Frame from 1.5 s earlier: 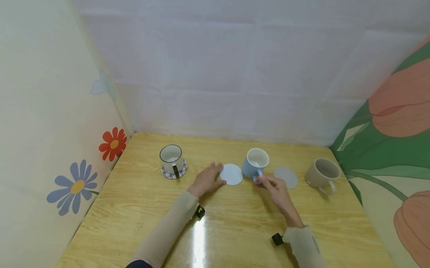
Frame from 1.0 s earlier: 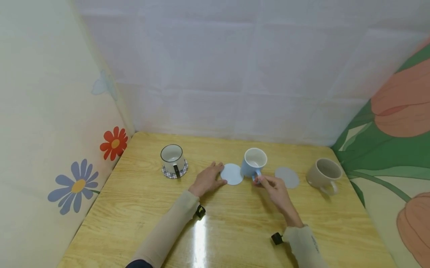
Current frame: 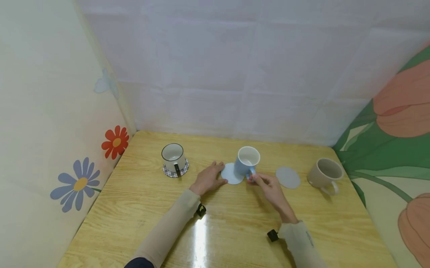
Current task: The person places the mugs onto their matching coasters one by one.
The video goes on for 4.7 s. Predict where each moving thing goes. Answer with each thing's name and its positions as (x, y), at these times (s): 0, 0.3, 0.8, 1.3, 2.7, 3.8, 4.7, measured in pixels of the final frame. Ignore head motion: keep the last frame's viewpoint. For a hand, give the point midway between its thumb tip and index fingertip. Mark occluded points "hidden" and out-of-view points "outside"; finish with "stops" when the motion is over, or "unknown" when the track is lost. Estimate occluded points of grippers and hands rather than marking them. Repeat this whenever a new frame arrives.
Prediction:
light blue mug: (247, 162) (245, 161) (242, 162) (240, 162) (238, 162) (236, 165) (235, 166)
right hand: (255, 179) (254, 179) (252, 178) (249, 179) (247, 179) (245, 182) (244, 183)

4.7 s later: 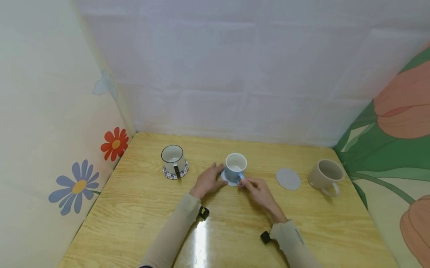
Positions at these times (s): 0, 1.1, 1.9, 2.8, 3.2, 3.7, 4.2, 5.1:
left hand: (230, 175) (230, 175) (230, 175) (230, 175) (227, 170) (227, 163) (232, 162) (253, 164)
right hand: (244, 184) (245, 184) (245, 183) (255, 178) (265, 173) (273, 171) (281, 168) (303, 166)

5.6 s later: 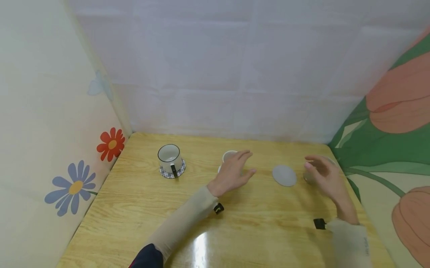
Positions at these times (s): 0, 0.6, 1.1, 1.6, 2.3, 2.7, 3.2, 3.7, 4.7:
left hand: (258, 162) (266, 162) (274, 165) (279, 170) (281, 173) (282, 173) (280, 174) (282, 177) (282, 177)
right hand: (312, 163) (322, 163) (334, 165) (341, 167) (345, 172) (345, 174) (341, 181) (338, 186) (331, 186)

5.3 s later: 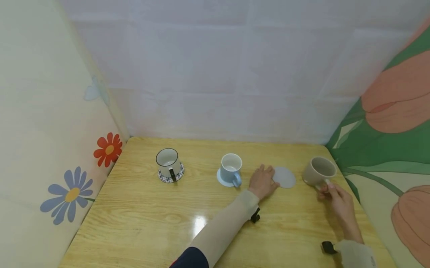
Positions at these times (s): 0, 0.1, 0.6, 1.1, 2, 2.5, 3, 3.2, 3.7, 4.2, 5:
gray-beige mug: (319, 172) (319, 172) (318, 171) (317, 170) (317, 170) (315, 170) (314, 168) (314, 168) (311, 167) (309, 168) (303, 168)
right hand: (331, 188) (331, 188) (329, 188) (329, 186) (331, 186) (329, 187) (329, 187) (328, 186) (326, 186) (323, 186) (318, 184)

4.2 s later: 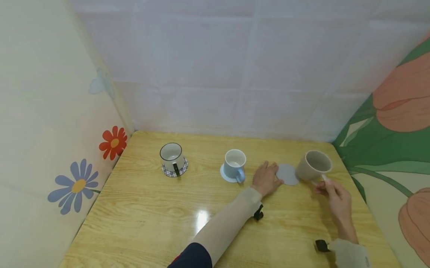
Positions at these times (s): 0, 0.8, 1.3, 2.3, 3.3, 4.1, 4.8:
gray-beige mug: (314, 166) (308, 166) (306, 164) (303, 164) (299, 164) (297, 165) (296, 166)
right hand: (328, 185) (324, 183) (321, 182) (317, 183) (312, 182) stops

